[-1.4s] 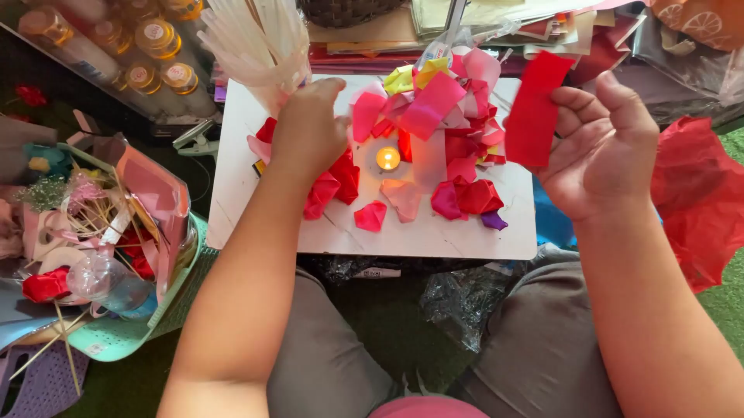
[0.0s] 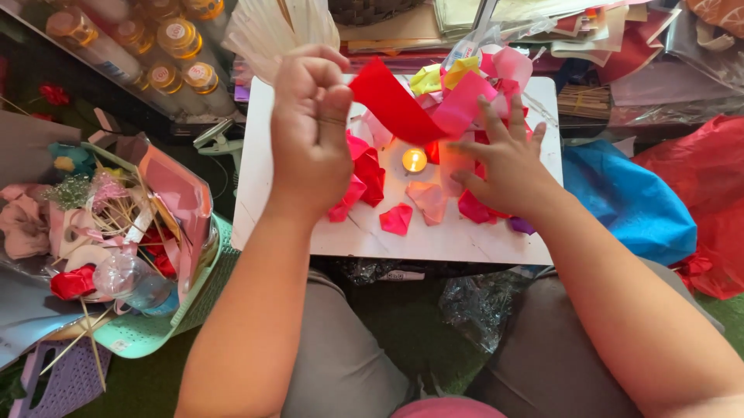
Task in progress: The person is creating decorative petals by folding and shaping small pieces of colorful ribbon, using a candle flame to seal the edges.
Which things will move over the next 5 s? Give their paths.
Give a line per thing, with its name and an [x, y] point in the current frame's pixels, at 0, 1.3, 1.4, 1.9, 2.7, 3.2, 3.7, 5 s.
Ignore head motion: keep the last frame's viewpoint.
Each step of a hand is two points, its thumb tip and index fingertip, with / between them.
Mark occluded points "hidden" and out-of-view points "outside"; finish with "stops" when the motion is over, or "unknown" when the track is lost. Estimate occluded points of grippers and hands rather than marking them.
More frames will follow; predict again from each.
red ribbon piece: [393, 102] [492, 163] [496, 150] [509, 111] [509, 116] [503, 123] [487, 117] [434, 139]
left hand: [339, 81]/[343, 92] [475, 181]/[469, 178] [483, 182]/[477, 191] [459, 159]/[455, 158] [471, 160]/[476, 168] [473, 170]/[463, 157] [461, 157]/[437, 112] [339, 100]/[274, 51]
right hand: [457, 176]/[445, 149] [517, 137]/[459, 135] [498, 154]/[479, 145] [544, 126]/[488, 114] [495, 152]/[496, 119] [484, 170]/[479, 125] [474, 166]/[480, 115] [421, 166]/[453, 137]

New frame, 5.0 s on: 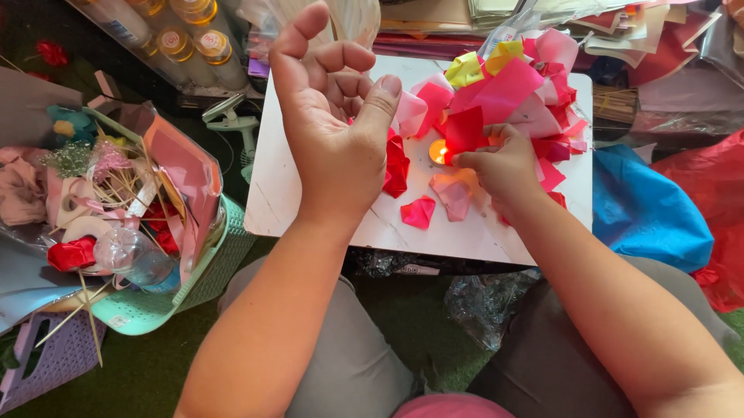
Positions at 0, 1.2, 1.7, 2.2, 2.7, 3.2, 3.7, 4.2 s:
red ribbon piece: [464, 131] [562, 133] [523, 197] [530, 198] [530, 206] [521, 196] [465, 167] [457, 165]
left hand: [390, 81]/[326, 21] [527, 134]/[527, 148] [515, 160]/[528, 151] [521, 173]/[531, 156] [515, 175]/[521, 176] [494, 170]/[499, 155] [462, 124]/[457, 84] [452, 126]/[451, 87]
right hand: [449, 159]/[482, 131] [523, 188]/[552, 131] [535, 174]/[532, 143] [529, 172]/[545, 139] [532, 172]/[532, 141] [513, 164]/[535, 122] [463, 145]/[487, 118] [460, 142]/[479, 117]

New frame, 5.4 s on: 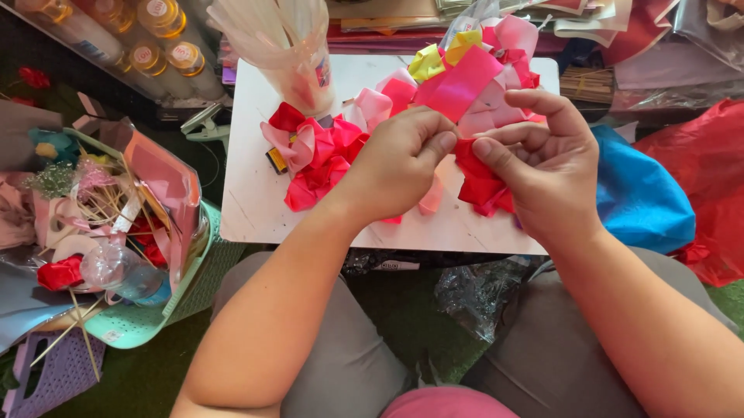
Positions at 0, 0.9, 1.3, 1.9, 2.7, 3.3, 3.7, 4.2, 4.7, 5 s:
red ribbon piece: [478, 174] [458, 205] stops
light pink folded ribbon petal: [431, 196] [431, 196] [427, 189] [446, 188] [430, 192] [439, 169] [426, 158] [422, 157] [451, 185] [481, 195]
left hand: [450, 136]/[453, 154] [408, 193]/[415, 184] [395, 175]/[393, 171] [429, 165]/[429, 165] [430, 165]/[421, 161] [401, 134]/[399, 129] [389, 131]/[389, 123] [384, 133]/[388, 130] [440, 151]/[427, 139] [457, 155]/[458, 175]
right hand: [479, 146]/[509, 101] [460, 196]/[455, 168] [467, 176]/[461, 161] [447, 172]/[441, 158] [441, 171]/[443, 139] [441, 144]/[456, 115] [428, 137]/[441, 108] [423, 136]/[440, 107] [454, 153]/[468, 108] [481, 168]/[496, 118]

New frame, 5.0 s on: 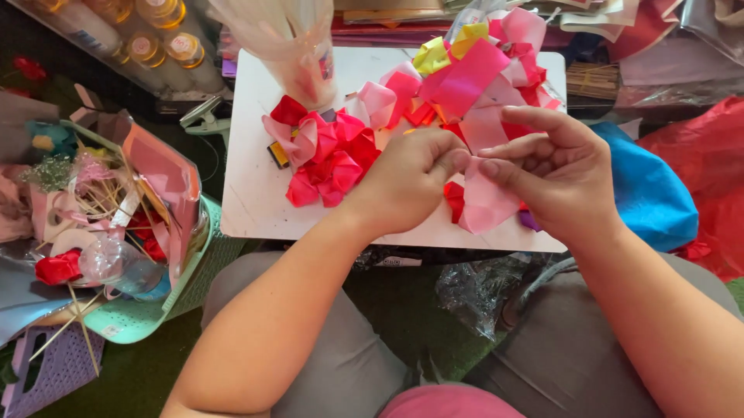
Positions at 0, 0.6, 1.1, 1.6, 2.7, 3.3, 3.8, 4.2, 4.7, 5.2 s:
light pink folded ribbon petal: [486, 197] [426, 217] stops
hot pink ribbon piece: [466, 77] [466, 77] [472, 74] [518, 111] [521, 101] [487, 107] [449, 110] [436, 117] [444, 101] [492, 119]
left hand: [462, 156]/[463, 176] [413, 115]/[413, 114] [405, 119]/[402, 116] [467, 158]/[511, 138] [477, 150]/[477, 149] [437, 127]/[417, 95] [386, 103]/[357, 66] [378, 104]/[348, 68] [389, 111]/[371, 76] [468, 143]/[464, 153]
right hand: [486, 169]/[503, 118] [469, 134]/[476, 121] [473, 97]/[477, 95] [551, 92]/[545, 89] [502, 146]/[537, 98] [473, 146]/[506, 101] [436, 136]/[466, 113] [423, 142]/[456, 123] [434, 132]/[465, 117] [475, 159]/[516, 122]

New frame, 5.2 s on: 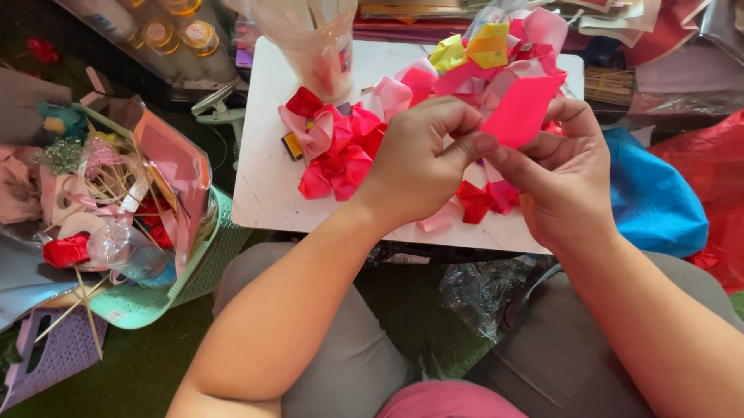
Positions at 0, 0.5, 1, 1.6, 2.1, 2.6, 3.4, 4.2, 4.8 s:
hot pink ribbon piece: [521, 111] [539, 154] [534, 185] [520, 194] [511, 170] [479, 146] [441, 146] [496, 172] [489, 156]
left hand: [491, 136]/[487, 146] [502, 133]/[502, 132] [515, 159]/[526, 154] [500, 177]/[518, 169] [484, 161]/[501, 152] [451, 113]/[457, 78] [419, 116]/[434, 78] [487, 152]/[482, 150] [451, 114]/[443, 76]
right hand: [497, 152]/[540, 118] [584, 126]/[541, 117] [522, 166]/[537, 118] [526, 177]/[510, 113] [515, 153]/[528, 95] [476, 127]/[504, 98] [449, 125]/[469, 102] [492, 145]/[536, 95] [476, 160]/[483, 138]

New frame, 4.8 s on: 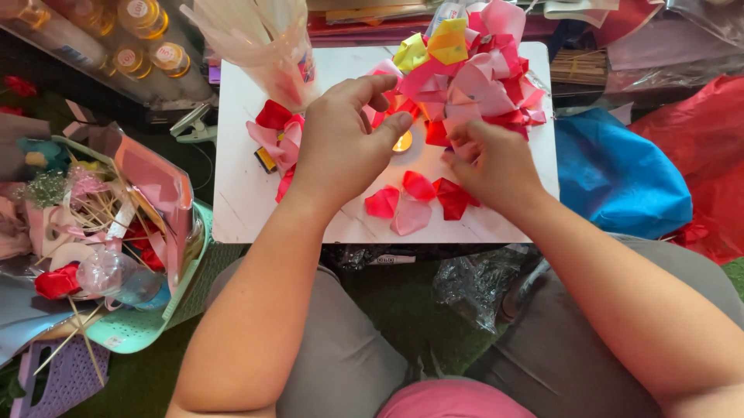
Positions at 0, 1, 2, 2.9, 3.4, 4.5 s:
light pink ribbon strip: [463, 120] [508, 89] [510, 118] [443, 98] [505, 131] [511, 103]
left hand: [404, 118]/[394, 81] [480, 131]/[473, 135] [467, 146]/[450, 119] [414, 148]/[415, 153] [464, 187]/[492, 189] [476, 169]/[489, 164]
right hand: [445, 159]/[450, 136] [512, 112]/[527, 88] [512, 131]/[483, 127] [484, 170]/[446, 159] [496, 161]/[472, 153] [505, 160]/[490, 135]

